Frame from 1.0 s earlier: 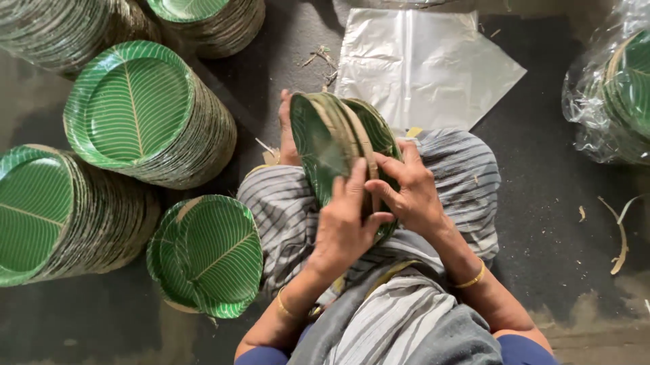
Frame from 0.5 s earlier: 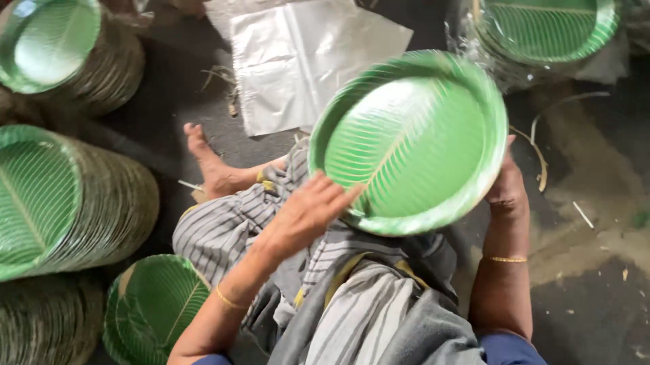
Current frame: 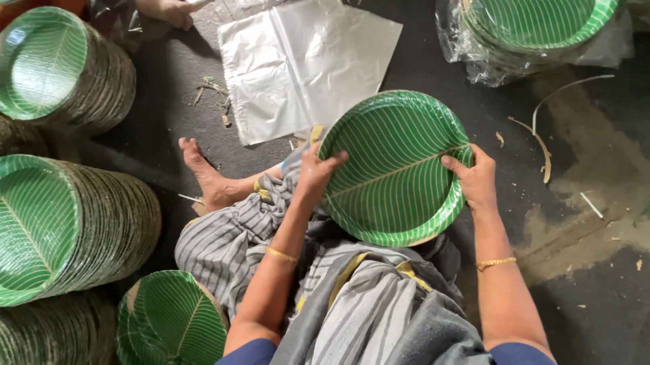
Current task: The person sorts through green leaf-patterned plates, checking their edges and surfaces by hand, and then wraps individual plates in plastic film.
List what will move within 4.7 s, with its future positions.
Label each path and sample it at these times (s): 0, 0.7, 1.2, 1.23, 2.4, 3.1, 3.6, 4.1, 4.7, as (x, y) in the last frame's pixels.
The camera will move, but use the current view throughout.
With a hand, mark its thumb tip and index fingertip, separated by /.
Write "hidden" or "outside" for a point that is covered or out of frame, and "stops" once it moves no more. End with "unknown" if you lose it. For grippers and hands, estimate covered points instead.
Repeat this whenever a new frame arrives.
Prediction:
stack of green leaf-patterned plates: (396, 167) (410, 189) (403, 178) (402, 178) (387, 189) stops
clear plastic bag: (310, 69) (310, 69) (326, 64) (325, 65) (316, 213) (318, 207) (348, 187) (343, 175) (334, 189)
small crumpled clear plastic piece: hidden hidden hidden hidden hidden hidden (150, 122) (160, 167) (160, 167)
left hand: (346, 154)/(344, 144) (325, 120)/(336, 132) (353, 102)/(351, 98) (350, 101)/(348, 98) (367, 247)/(362, 239) (344, 191)/(341, 193) (165, 169)/(167, 171) (357, 192)/(353, 163) (373, 253)/(382, 235)
right hand: (441, 160)/(452, 144) (346, 205)/(355, 150) (340, 201)/(349, 146) (339, 201)/(348, 146) (381, 180)/(379, 183) (375, 188)/(372, 193) (422, 181)/(421, 179) (402, 174)/(407, 174) (403, 180)/(401, 179)

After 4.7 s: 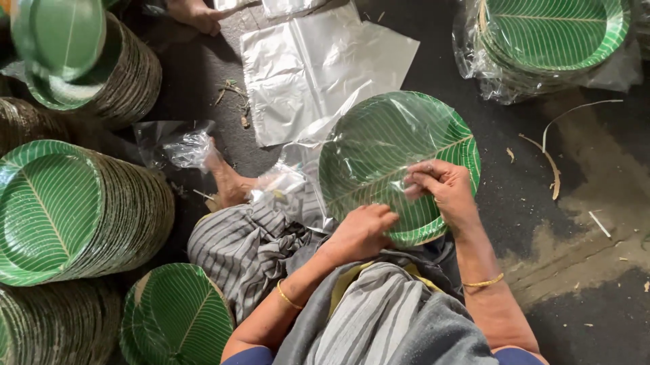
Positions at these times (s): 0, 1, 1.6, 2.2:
clear plastic bag: (350, 162) (353, 181) (358, 130) (347, 52)
left hand: (384, 242)/(393, 224) (374, 171)/(365, 145) (290, 171)/(299, 167) (299, 113)/(296, 107)
right hand: (415, 170)/(413, 169) (365, 182)/(374, 124) (440, 117)/(428, 108) (432, 87)/(434, 80)

